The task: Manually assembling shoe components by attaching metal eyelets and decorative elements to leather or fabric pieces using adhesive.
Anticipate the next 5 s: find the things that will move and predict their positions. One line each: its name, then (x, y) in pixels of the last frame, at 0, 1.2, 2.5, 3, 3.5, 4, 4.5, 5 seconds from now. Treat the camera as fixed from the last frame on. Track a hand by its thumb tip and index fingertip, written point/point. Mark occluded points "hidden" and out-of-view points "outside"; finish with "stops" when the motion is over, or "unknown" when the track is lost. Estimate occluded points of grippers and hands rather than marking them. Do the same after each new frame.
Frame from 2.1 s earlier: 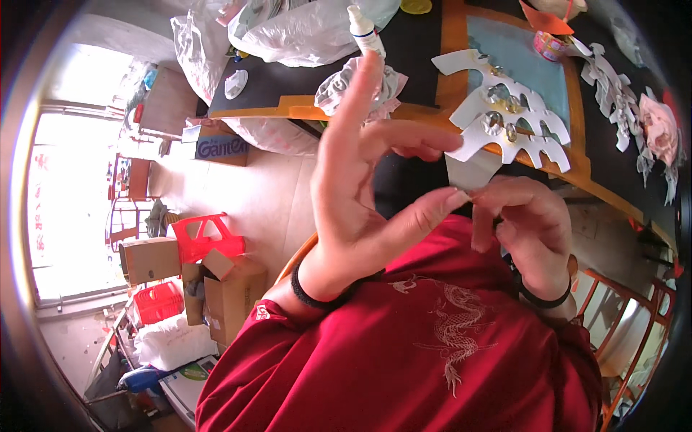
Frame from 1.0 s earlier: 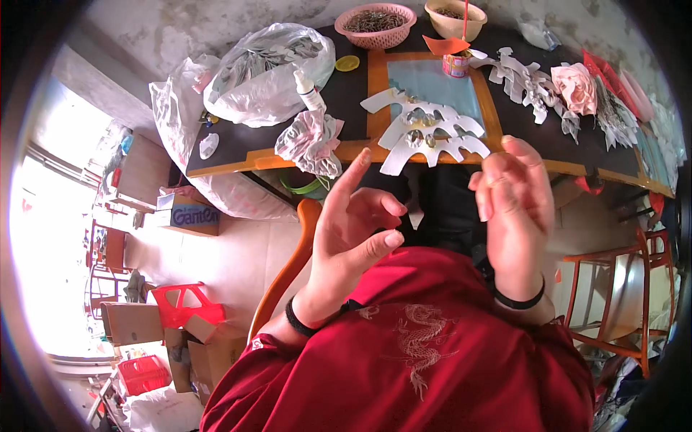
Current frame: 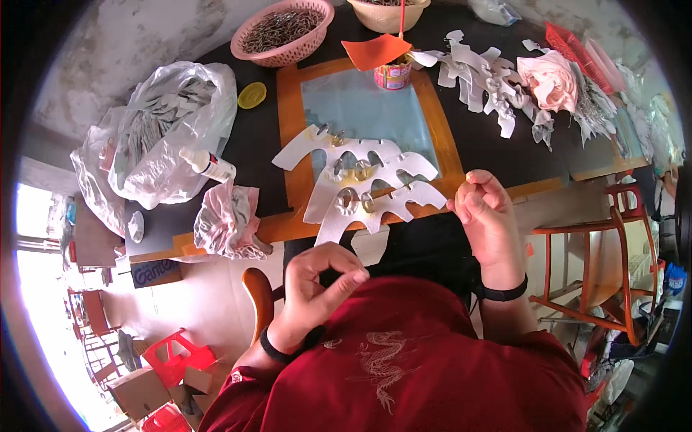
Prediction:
white leather shoe piece with metal loops: (373, 208) (364, 259) (366, 249) (362, 253) (361, 246) (355, 230) (346, 234) (322, 248)
left hand: (364, 273)/(354, 283) (365, 293)/(349, 302) (367, 271)/(368, 252) (363, 271)/(371, 255) (366, 265)/(369, 252) (363, 243)/(360, 243) (342, 244)/(364, 245) (334, 238)/(358, 228)
right hand: (472, 196)/(468, 176) (388, 236)/(380, 221) (389, 253)/(390, 253) (386, 255)/(385, 245) (382, 253)/(387, 245) (377, 245)/(383, 237) (374, 249)/(373, 246) (366, 262)/(363, 258)

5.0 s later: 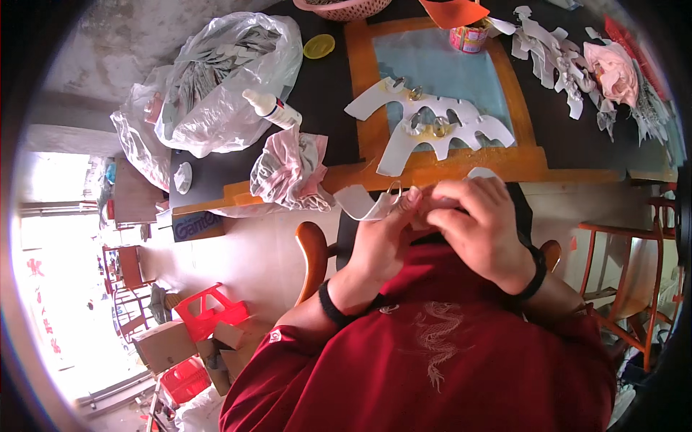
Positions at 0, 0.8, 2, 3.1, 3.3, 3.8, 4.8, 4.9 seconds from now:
white leather shoe piece with metal loops: (398, 202) (420, 188) (398, 178) (395, 183) (399, 186) (407, 194) (404, 207) (405, 207)
left hand: (411, 193)/(433, 186) (401, 194)/(419, 173) (372, 194)/(388, 159) (366, 183)/(397, 158) (388, 195)/(393, 171) (399, 207)/(408, 181) (400, 231)/(400, 186) (408, 226)/(404, 190)
right hand: (442, 221)/(441, 217) (431, 213)/(439, 205) (412, 224)/(434, 190) (400, 220)/(419, 197) (403, 227)/(426, 203) (417, 213)/(418, 208) (417, 229)/(427, 224) (420, 226)/(426, 222)

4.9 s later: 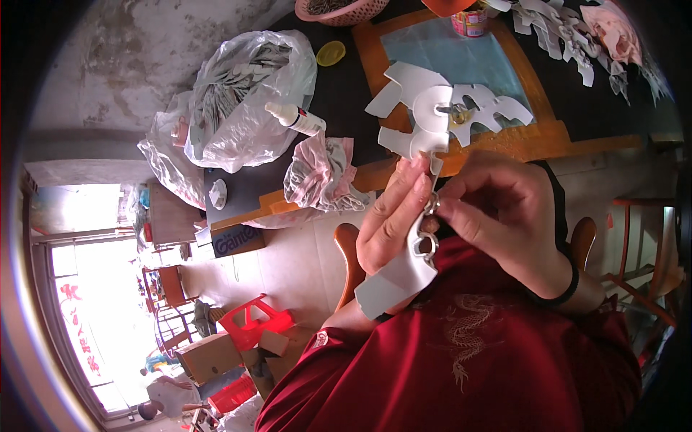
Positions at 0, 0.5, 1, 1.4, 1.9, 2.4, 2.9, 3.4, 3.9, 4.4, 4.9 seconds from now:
white leather shoe piece with metal loops: (429, 192) (423, 194) (436, 195) (443, 204) (450, 203) (488, 153) (473, 158) (471, 159) (475, 163) (568, 102) hidden
left hand: (435, 211)/(425, 176) (410, 199)/(415, 174) (412, 212)/(426, 191) (416, 215)/(435, 184) (419, 216)/(416, 139) (458, 203)/(445, 205) (474, 188)/(459, 177) (473, 190)/(465, 179) (459, 180)/(457, 180) (347, 213)/(336, 180) (205, 137)/(213, 137)
right hand: (445, 209)/(451, 205) (439, 223)/(455, 212) (463, 195)/(476, 188) (465, 201)/(471, 177) (480, 199)/(484, 183) (514, 168)/(521, 161) (499, 176)/(507, 169) (500, 175)/(508, 169) (495, 185)/(500, 178) (599, 116)/(595, 110) unknown

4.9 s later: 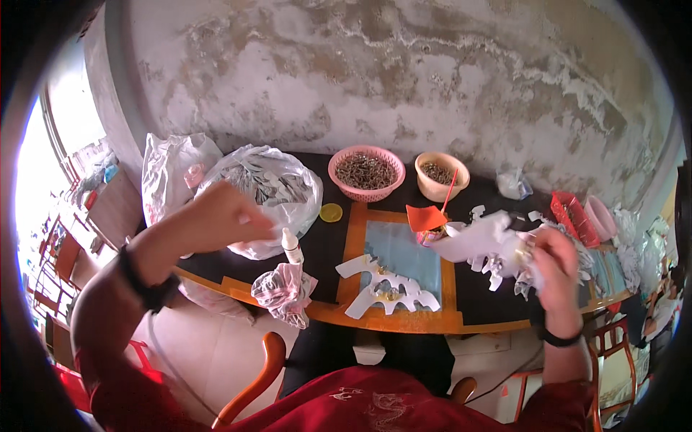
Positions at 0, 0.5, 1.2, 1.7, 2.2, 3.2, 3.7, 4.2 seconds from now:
white leather shoe piece with metal loops: (503, 246) (400, 280) (414, 292) stops
left hand: (269, 233)/(266, 234) (358, 287)/(357, 277) (347, 302)/(338, 280) (348, 302)/(339, 282) (346, 303)/(340, 286) (346, 303)/(341, 286) (346, 303)/(340, 286) (340, 300)/(334, 279)
right hand: (537, 250)/(535, 245) (428, 278)/(428, 280) (436, 305)/(439, 303) stops

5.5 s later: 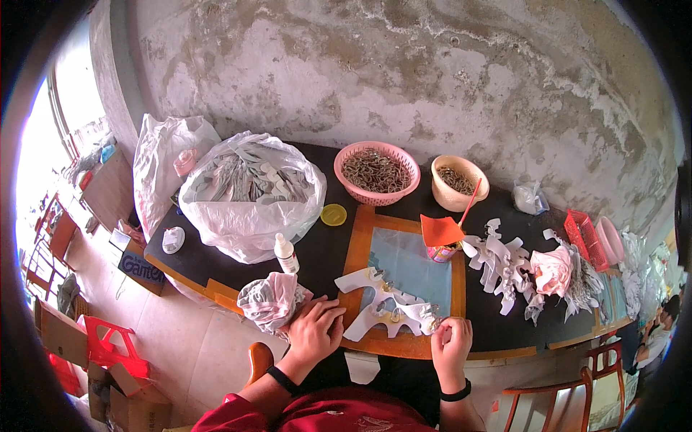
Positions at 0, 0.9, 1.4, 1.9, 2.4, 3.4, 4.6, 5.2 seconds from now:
white leather shoe piece with metal loops: (423, 316) (423, 317) (428, 315) (455, 320) (391, 350) (387, 366) stops
left hand: (338, 319)/(341, 311) (338, 319)/(341, 312) (344, 318)/(344, 307) (342, 334)/(346, 333) (397, 379)/(400, 362) (373, 370)/(379, 367) (373, 361)/(388, 369) (370, 373)/(390, 374)
right hand: (440, 329)/(446, 326) (440, 329)/(446, 326) (447, 329)/(451, 328) (472, 333)/(468, 332) (411, 364)/(416, 360) (401, 385)/(395, 365) (400, 375)/(402, 373) (399, 387)/(407, 377)

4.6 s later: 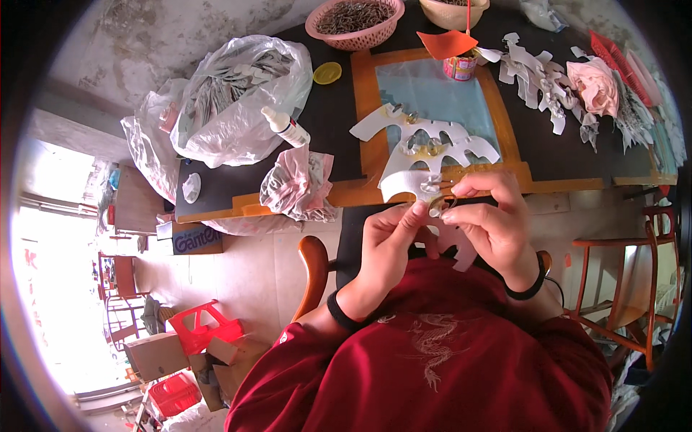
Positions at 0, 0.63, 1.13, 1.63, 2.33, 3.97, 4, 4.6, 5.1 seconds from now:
white leather shoe piece with metal loops: (435, 205) (432, 208) (424, 221) (424, 208) (438, 182) (436, 203) (436, 202) (437, 220) (434, 237)
left hand: (416, 209)/(439, 217) (412, 224)/(438, 218) (398, 247)/(423, 221) (405, 241)/(422, 205) (388, 192)/(387, 184) (412, 223)/(410, 192) (414, 224)/(411, 193) (430, 226)/(430, 216) (426, 255)/(421, 238)
right hand: (453, 219)/(453, 214) (455, 234)/(460, 218) (449, 233)/(468, 223) (456, 214)/(463, 189) (474, 179)/(469, 166) (452, 195)/(459, 191) (453, 195)/(460, 190) (445, 218)/(450, 216) (441, 229)/(446, 227)

